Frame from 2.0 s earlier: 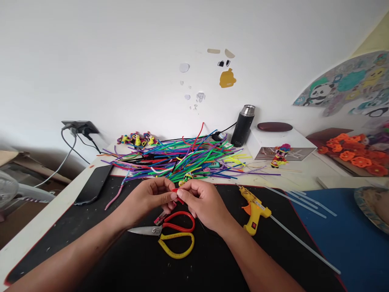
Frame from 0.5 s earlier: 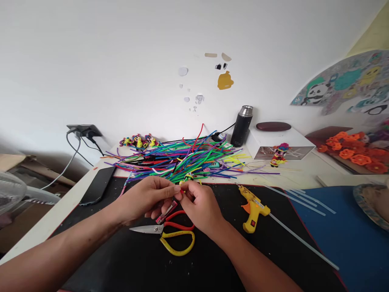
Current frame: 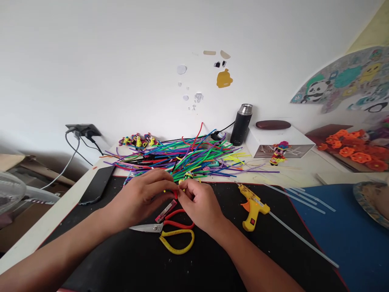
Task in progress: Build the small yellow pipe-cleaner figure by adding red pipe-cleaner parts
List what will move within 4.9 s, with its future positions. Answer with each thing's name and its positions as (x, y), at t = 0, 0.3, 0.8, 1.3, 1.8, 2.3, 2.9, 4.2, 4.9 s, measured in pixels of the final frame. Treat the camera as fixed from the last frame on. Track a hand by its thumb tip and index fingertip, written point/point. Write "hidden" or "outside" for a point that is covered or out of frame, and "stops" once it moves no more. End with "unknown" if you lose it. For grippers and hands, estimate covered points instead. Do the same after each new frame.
small red pipe-cleaner piece: (176, 194) (178, 188) (171, 192) (176, 185) (179, 182) (181, 182) (181, 184) (169, 192) (175, 187)
left hand: (172, 194)/(181, 193) (180, 188)/(174, 191) (180, 182)/(177, 185) (179, 188)/(184, 181) (183, 183)/(180, 187) (184, 189)/(184, 179) (175, 187)/(186, 182) (178, 183)/(176, 187) (176, 190)/(177, 188)
right hand: (177, 191)/(176, 196) (176, 193)/(178, 202) (174, 193)/(174, 201) (179, 186)/(180, 193) (182, 182)/(182, 189) (186, 181)/(185, 189) (182, 184)/(182, 192) (174, 194)/(173, 201) (178, 187)/(178, 195)

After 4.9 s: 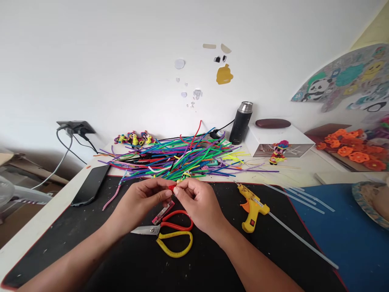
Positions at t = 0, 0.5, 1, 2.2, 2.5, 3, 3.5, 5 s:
small red pipe-cleaner piece: (172, 188) (172, 187) (176, 185) (192, 172) (192, 173) (191, 174) (193, 174) (192, 171)
left hand: (174, 192)/(174, 189) (177, 189)/(172, 192) (180, 189)/(173, 193) (194, 173)/(189, 179) (189, 174)/(191, 178) (191, 175)/(189, 181) (195, 174)/(191, 182) (188, 174)/(192, 174)
right hand: (175, 188)/(176, 196) (177, 189)/(177, 195) (180, 188)/(178, 192) (195, 173)/(194, 180) stops

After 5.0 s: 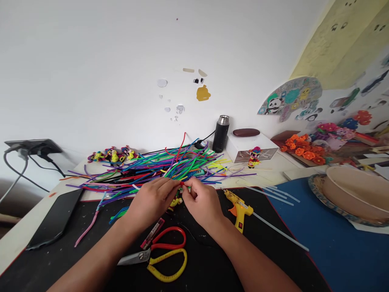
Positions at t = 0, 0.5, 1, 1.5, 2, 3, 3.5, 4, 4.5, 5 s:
left hand: (178, 187)/(181, 186) (180, 188)/(181, 188) (182, 186)/(182, 188) (176, 181)/(178, 181) (178, 184)/(181, 185) (181, 185)/(181, 190) (178, 180)/(178, 178) (178, 184)/(182, 183) stops
right hand: (185, 188)/(183, 192) (185, 189)/(184, 194) (186, 187)/(185, 193) (186, 178)/(185, 184) (183, 181)/(186, 187) (184, 180)/(187, 186) (187, 178)/(191, 184) (183, 180)/(184, 186) stops

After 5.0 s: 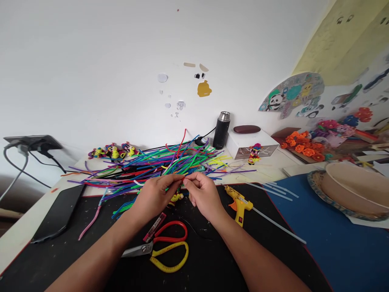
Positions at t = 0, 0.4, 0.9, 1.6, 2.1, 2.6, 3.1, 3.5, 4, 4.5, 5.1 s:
left hand: (180, 182)/(185, 180) (180, 182)/(183, 181) (183, 183)/(184, 182) (180, 180)/(183, 176) (180, 181)/(184, 178) (180, 183)/(181, 184) (184, 183)/(184, 184) (182, 177)/(183, 181) (184, 177)/(178, 187) (183, 181)/(177, 186) (188, 182)/(182, 189)

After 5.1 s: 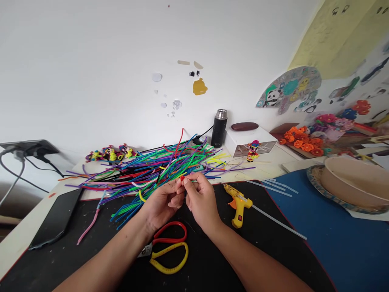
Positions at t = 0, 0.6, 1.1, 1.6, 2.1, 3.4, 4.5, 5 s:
left hand: (185, 181)/(179, 189) (178, 178)/(179, 176) (178, 178)/(177, 178) (181, 181)/(180, 181) (184, 182)/(181, 182) (180, 173)/(179, 175) (171, 186)/(167, 179) (178, 202)/(172, 183)

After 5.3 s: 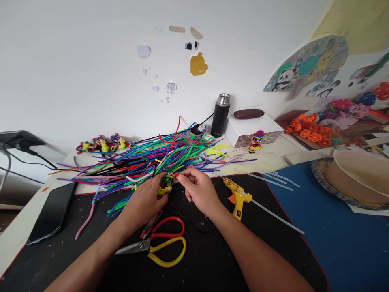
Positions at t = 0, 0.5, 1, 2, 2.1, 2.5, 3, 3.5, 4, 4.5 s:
small yellow pipe-cleaner figure: (165, 187) (166, 188) (167, 191) (170, 193) (170, 193) (169, 193) (166, 196) stops
left hand: (166, 193)/(167, 175) (165, 194)/(168, 173) (163, 197)/(166, 175) (164, 198)/(169, 178) (164, 198)/(169, 178) (163, 198)/(171, 178) (159, 200)/(168, 180) stops

